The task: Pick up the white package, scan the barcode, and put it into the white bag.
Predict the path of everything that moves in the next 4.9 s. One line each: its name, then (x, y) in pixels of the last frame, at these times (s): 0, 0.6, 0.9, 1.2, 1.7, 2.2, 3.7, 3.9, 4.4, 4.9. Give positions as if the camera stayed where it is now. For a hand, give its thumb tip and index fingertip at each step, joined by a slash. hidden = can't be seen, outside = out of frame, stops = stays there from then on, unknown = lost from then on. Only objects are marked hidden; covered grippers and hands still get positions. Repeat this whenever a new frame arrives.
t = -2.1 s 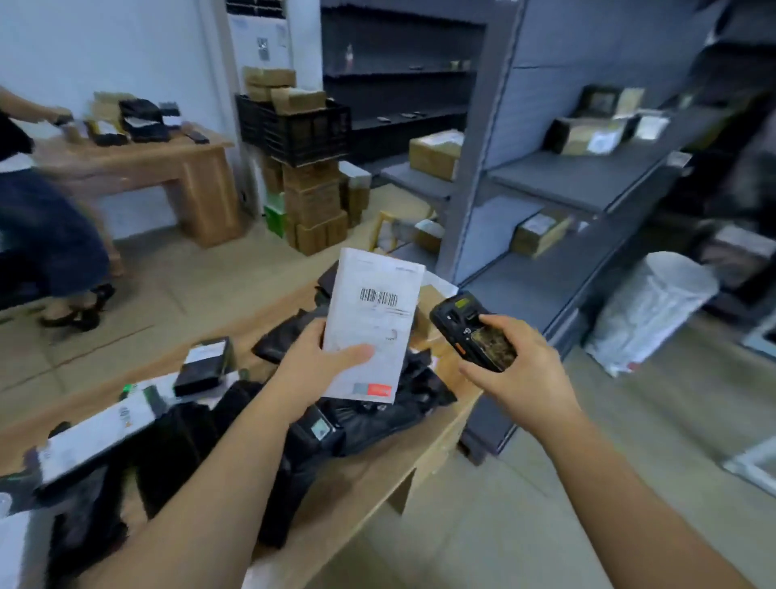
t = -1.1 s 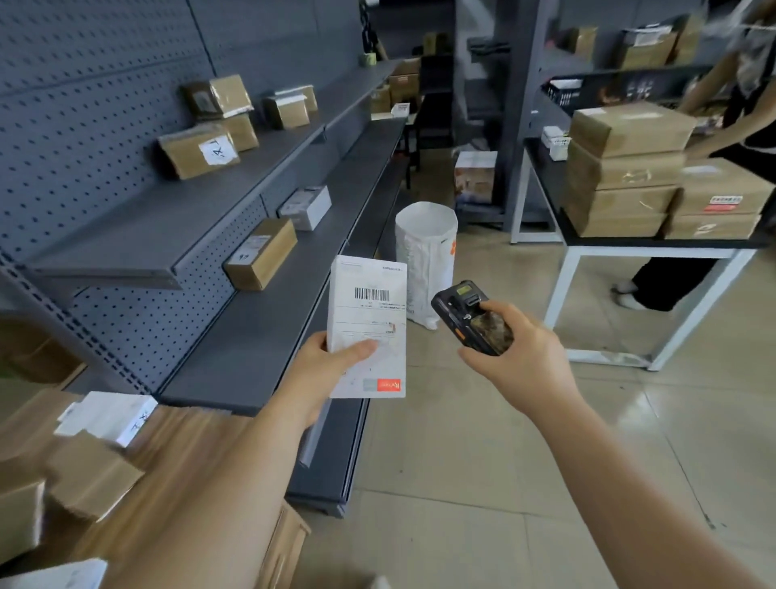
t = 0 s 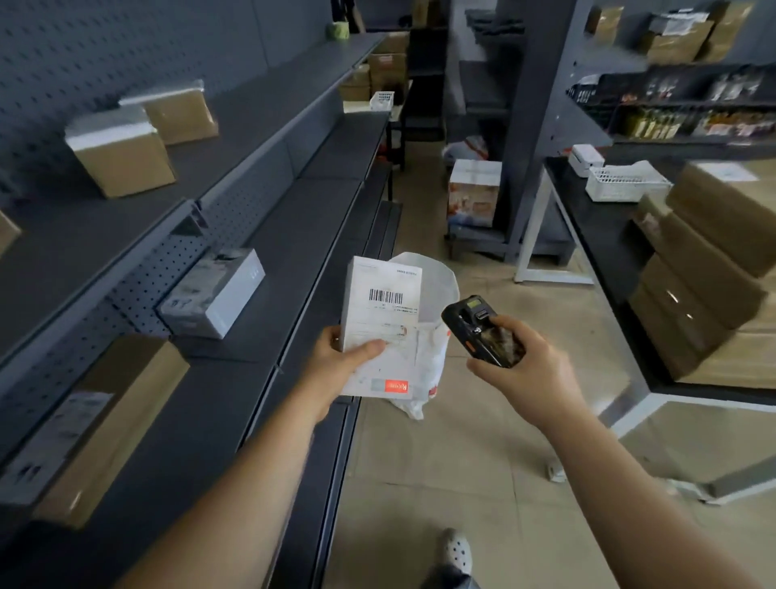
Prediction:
white box with barcode label and red corner mark: (381, 328) (420, 229) (408, 245) (406, 268) (393, 299) (407, 316) (433, 297) (433, 297) hidden hidden
black handheld barcode scanner: (483, 332) (477, 235) (457, 236) (438, 256) (428, 289) (441, 296) (412, 181) (389, 147) (296, 320) hidden
left hand: (383, 345)/(359, 332) (417, 243)/(400, 241) (410, 249)/(395, 252) (408, 263)/(395, 273) (394, 297)/(381, 305) (409, 313)/(393, 317) (381, 201)/(368, 196) (358, 180)/(338, 172) (269, 459)/(203, 476) unknown
right hand: (471, 363)/(488, 318) (471, 249)/(482, 229) (452, 247)/(463, 233) (433, 264)/(442, 254) (424, 295)/(431, 288) (437, 300)/(445, 295) (416, 195)/(410, 177) (396, 167)/(385, 141) (333, 359)/(278, 309) unknown

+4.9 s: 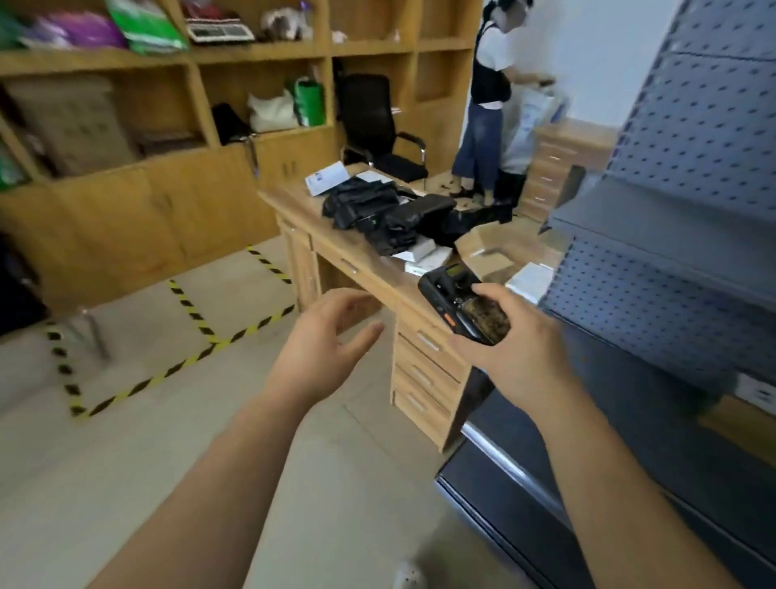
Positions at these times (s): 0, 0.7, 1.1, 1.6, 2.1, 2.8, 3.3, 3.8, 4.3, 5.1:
white box with shipping label and handwriting: (326, 179) (326, 179) (326, 179) (326, 179) (326, 179) (334, 174) (324, 170) (322, 169) (337, 136) (352, 81)
black handheld barcode scanner: (464, 304) (262, 171) (299, 146) (341, 133) (352, 133) (348, 160) (340, 157) (336, 158) (350, 137) (355, 107)
left hand: (381, 322)/(372, 298) (200, 182)/(186, 169) (252, 151)/(248, 143) (300, 134)/(302, 131) (320, 137)/(321, 135) (328, 180)/(330, 171) (323, 167)/(324, 171) (322, 170)/(321, 174) (330, 136)/(332, 139) (345, 86)/(348, 87)
right hand: (449, 341)/(469, 290) (264, 195)/(265, 161) (293, 161)/(303, 139) (332, 142)/(346, 129) (345, 140)/(357, 130) (339, 164)/(354, 159) (331, 160)/(346, 155) (327, 161)/(343, 156) (340, 142)/(355, 135) (347, 115)/(360, 105)

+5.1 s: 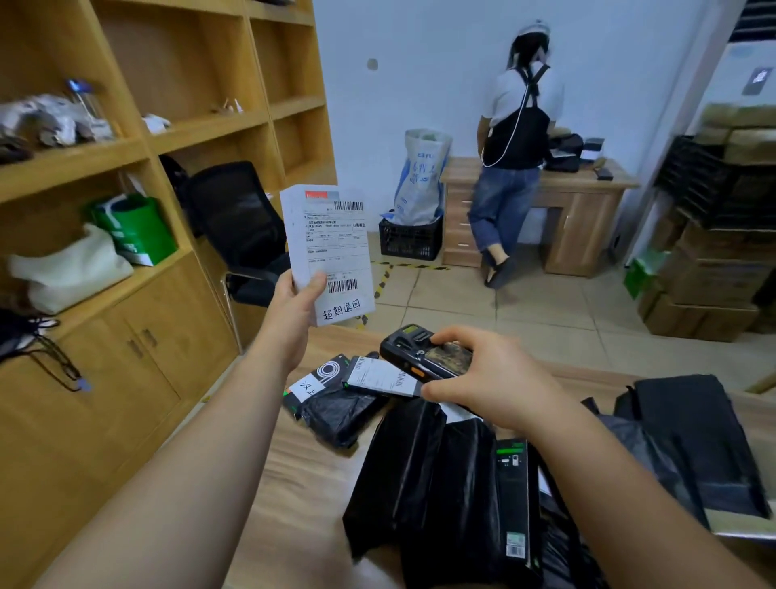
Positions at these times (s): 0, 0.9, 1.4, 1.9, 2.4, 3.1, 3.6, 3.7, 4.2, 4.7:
white box with shipping label and handwriting: (329, 254) (384, 299) (676, 517) hidden hidden hidden hidden hidden hidden hidden
black handheld barcode scanner: (426, 353) (459, 350) outside hidden hidden hidden hidden hidden hidden hidden
left hand: (322, 275)/(316, 266) (373, 329)/(369, 295) (640, 543)/(673, 515) unknown
right hand: (423, 390)/(425, 336) (434, 379)/(470, 334) outside unknown

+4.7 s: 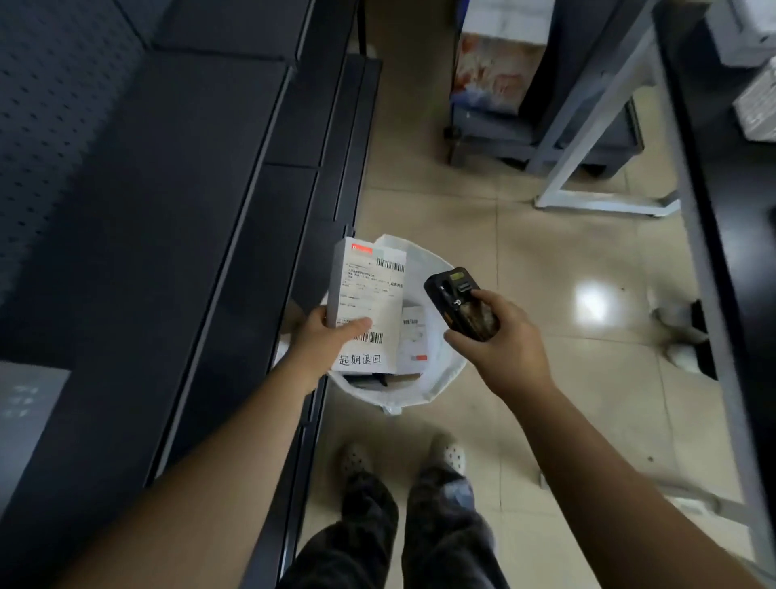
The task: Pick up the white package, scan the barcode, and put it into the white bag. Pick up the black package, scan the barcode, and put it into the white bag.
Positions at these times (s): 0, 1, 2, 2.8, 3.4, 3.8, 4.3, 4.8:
white box with shipping label and handwriting: (367, 307) (367, 331) (359, 352) hidden hidden hidden hidden hidden
black handheld barcode scanner: (461, 305) (421, 322) (376, 289) hidden hidden hidden hidden hidden
left hand: (371, 324)/(359, 312) (365, 333)/(354, 332) (311, 341)/(289, 316) unknown
right hand: (447, 335)/(469, 291) (412, 334)/(425, 314) (384, 322)/(371, 273) unknown

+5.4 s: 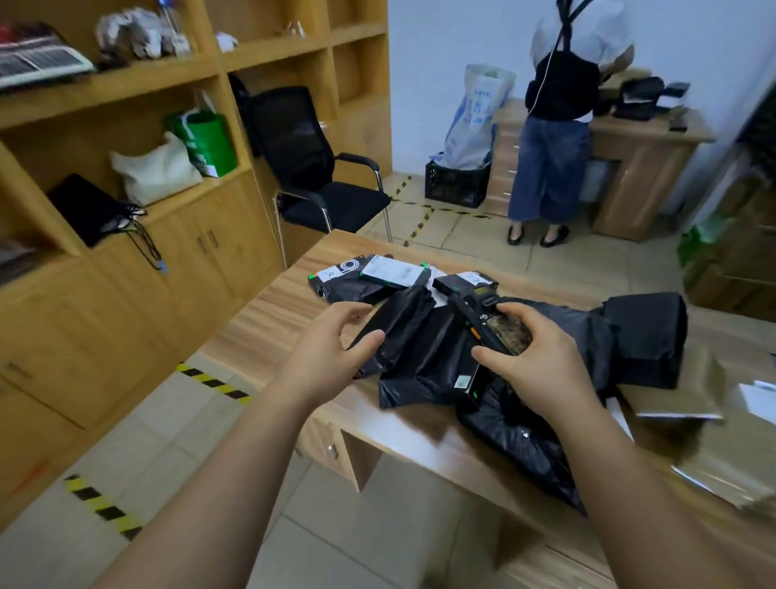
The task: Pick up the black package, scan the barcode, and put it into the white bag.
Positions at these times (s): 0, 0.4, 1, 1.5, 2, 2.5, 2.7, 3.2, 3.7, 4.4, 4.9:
black plastic package with white label: (395, 324) (395, 324) (391, 322) (384, 319) (381, 320) (372, 259) (373, 206) (347, 190) (295, 180) (348, 197) (598, 275)
black handheld barcode scanner: (490, 322) (470, 290) (442, 306) (436, 316) (453, 331) (459, 267) (462, 226) (419, 222) (338, 207) (391, 233) (702, 405)
left hand: (381, 332)/(373, 308) (391, 298)/(385, 283) (393, 340)/(377, 320) (387, 336)/(374, 314) (378, 341)/(358, 303) (364, 281)/(345, 264) (372, 233)/(346, 220) (350, 227)/(321, 207) (293, 217)/(269, 197) (336, 216)/(336, 205) (548, 295)/(569, 283)
right hand: (474, 349)/(493, 307) (458, 311)/(475, 279) (428, 321)/(451, 299) (419, 330)/(446, 309) (439, 345)/(461, 322) (444, 289)/(464, 256) (446, 253)/(467, 215) (407, 250)/(423, 219) (321, 231)/(346, 205) (368, 252)/(399, 225) (624, 399)/(738, 401)

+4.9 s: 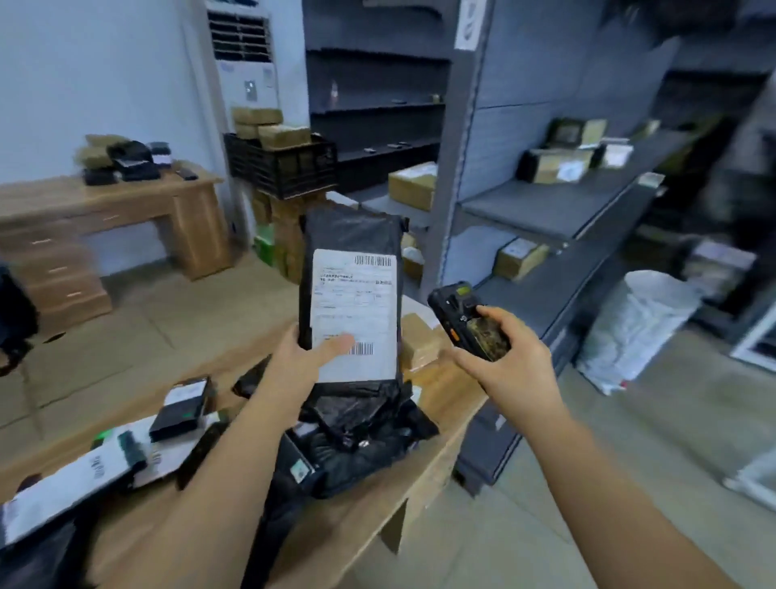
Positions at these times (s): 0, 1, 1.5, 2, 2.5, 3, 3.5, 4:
black plastic package with white label: (352, 304) (744, 302) (735, 240) (714, 231) (735, 222) (701, 237) (662, 268) (637, 299)
black handheld barcode scanner: (468, 323) outside outside outside outside (752, 248) (699, 270) (668, 293)
left hand: (356, 338)/(342, 321) (753, 311)/(712, 310) (739, 245)/(716, 247) (709, 237)/(700, 236) (731, 227)/(721, 226) (699, 241)/(695, 241) (662, 269)/(657, 270) (640, 299)/(634, 302)
right hand: (448, 351)/(470, 310) outside outside (767, 256)/outside outside (745, 253)/(757, 247) (695, 271)/(703, 270) (666, 293)/(671, 294)

